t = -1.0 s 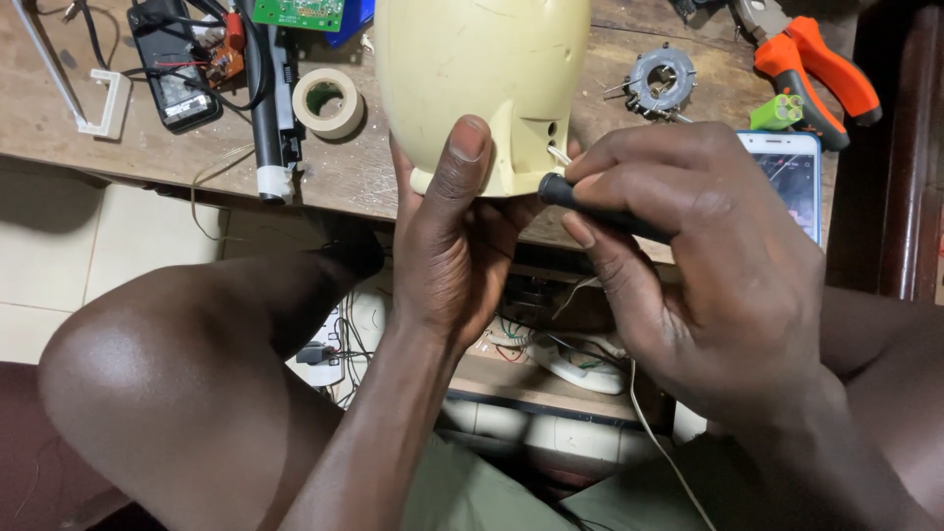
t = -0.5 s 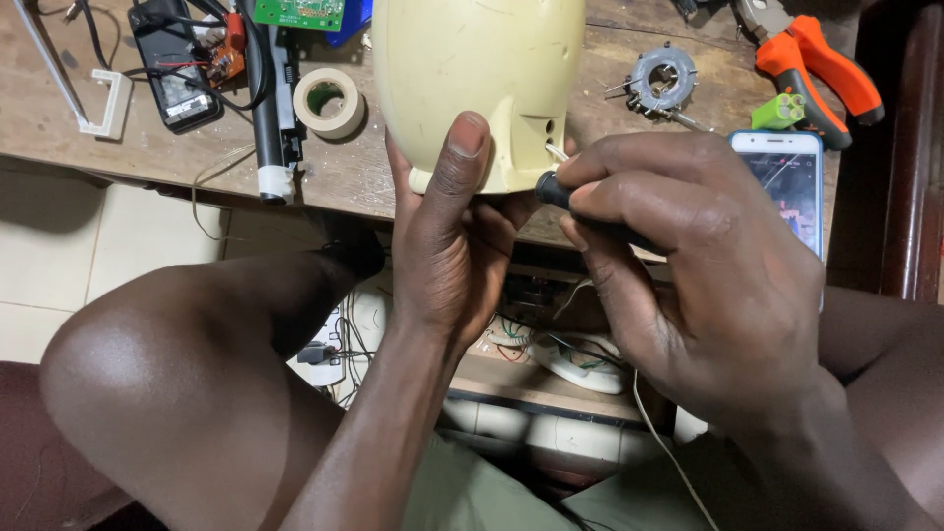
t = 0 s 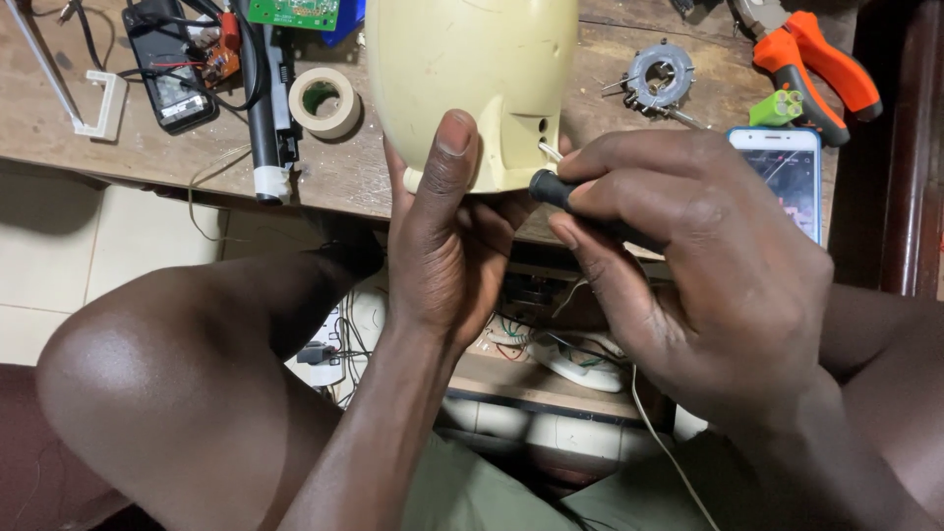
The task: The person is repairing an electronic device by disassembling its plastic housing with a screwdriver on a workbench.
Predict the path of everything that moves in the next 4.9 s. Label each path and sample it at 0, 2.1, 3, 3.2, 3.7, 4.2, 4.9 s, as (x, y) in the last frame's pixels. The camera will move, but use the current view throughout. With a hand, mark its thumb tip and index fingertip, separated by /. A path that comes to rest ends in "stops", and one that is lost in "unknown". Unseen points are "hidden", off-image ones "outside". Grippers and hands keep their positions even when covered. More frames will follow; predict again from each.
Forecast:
cream plastic device housing: (472, 80) (449, 75) (486, 78) (488, 79) (490, 81) (480, 75) (484, 72)
black-handled screwdriver: (568, 198) hidden (577, 211) (576, 212) (571, 209) (556, 213) (569, 204)
left hand: (461, 129)/(432, 74) (383, 123)/(479, 72) (442, 127)/(471, 86) (452, 130)/(460, 86) (464, 136)/(458, 93) (452, 129)/(451, 86) (458, 126)/(456, 89)

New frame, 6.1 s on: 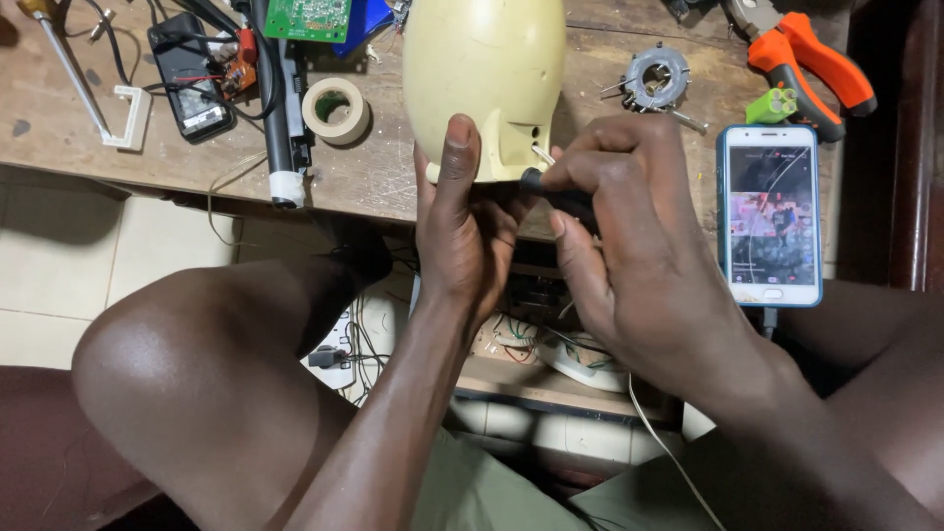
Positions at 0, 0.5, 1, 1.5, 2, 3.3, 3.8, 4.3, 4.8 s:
black-handled screwdriver: (563, 198) (568, 179) (580, 177) (563, 189) (567, 182) (559, 176) (568, 189) (570, 189) (577, 183)
left hand: (460, 128)/(455, 97) (446, 122)/(467, 92) (420, 121)/(476, 89) (435, 121)/(478, 97) (453, 122)/(459, 92) (454, 124)/(447, 93) (460, 127)/(452, 94) (460, 130)/(448, 94) (466, 130)/(444, 90)
right hand: (553, 219)/(557, 176) (562, 194)/(579, 144) (579, 192)/(608, 144) (562, 203)/(573, 163) (556, 195)/(574, 150) (562, 187)/(567, 163) (558, 203)/(560, 163) (554, 206)/(568, 153) (563, 203)/(592, 154)

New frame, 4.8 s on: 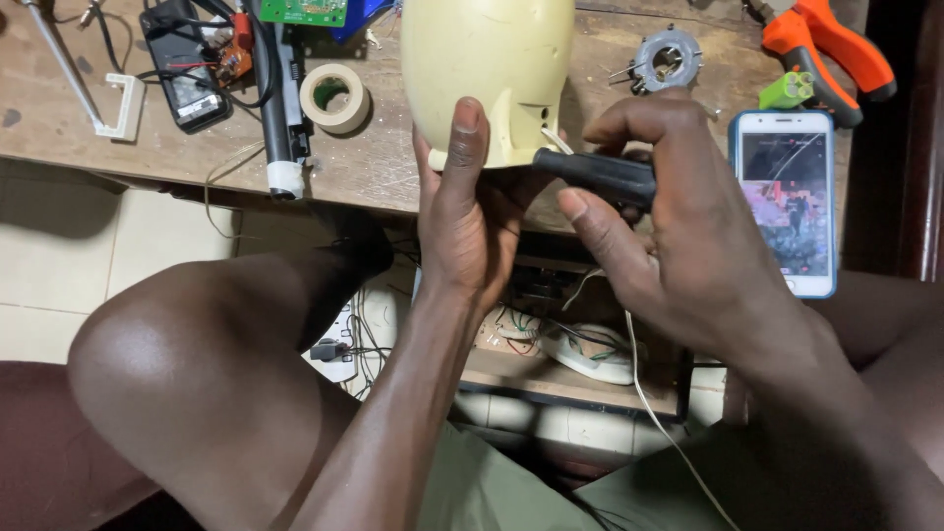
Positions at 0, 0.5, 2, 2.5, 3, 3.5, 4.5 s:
black-handled screwdriver: (587, 171) (593, 172) (593, 179) (591, 184) (581, 184) (546, 177) (599, 170)
left hand: (472, 117)/(448, 75) (475, 115)/(443, 75) (452, 108)/(447, 77) (461, 111)/(433, 93) (465, 110)/(448, 78) (468, 107)/(454, 78) (515, 125)/(464, 76)
right hand: (573, 192)/(604, 141) (569, 194)/(593, 138) (562, 193)/(590, 155) (557, 198)/(582, 155) (551, 201)/(570, 162) (556, 205)/(555, 174) (570, 187)/(608, 149)

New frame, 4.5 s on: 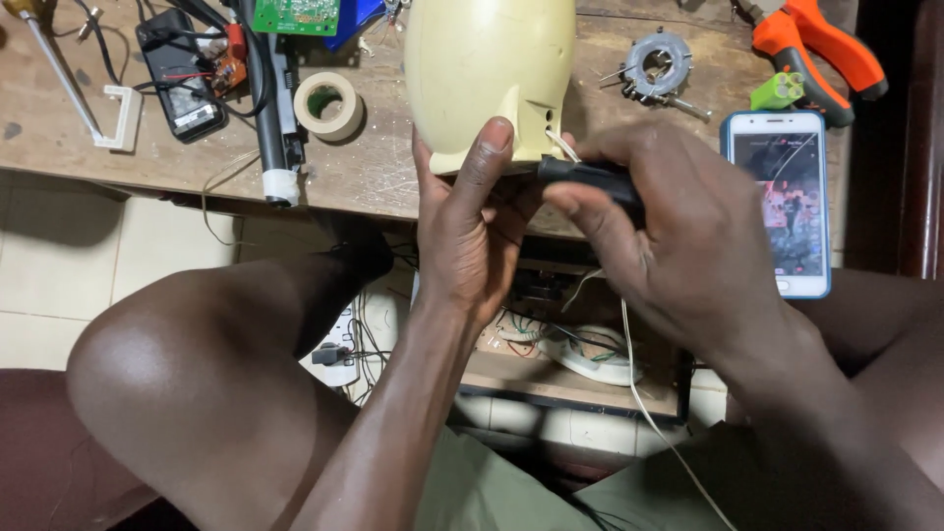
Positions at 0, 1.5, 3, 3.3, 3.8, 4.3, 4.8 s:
cream plastic device housing: (490, 74) (490, 73) (448, 63) (443, 63) (457, 65) (494, 76) (501, 79)
black-handled screwdriver: (584, 177) (595, 175) (699, 194) (654, 213) (600, 227) (593, 193) (599, 189)
left hand: (500, 134)/(453, 85) (506, 133)/(446, 84) (399, 125)/(471, 81) (393, 124)/(465, 81) (416, 129)/(466, 82) (468, 126)/(474, 89) (463, 127)/(494, 96)
right hand: (555, 194)/(593, 156) (563, 177)/(592, 156) (663, 216)/(725, 148) (606, 242)/(662, 174) (562, 239)/(598, 192) (563, 203)/(587, 155) (568, 199)/(592, 156)

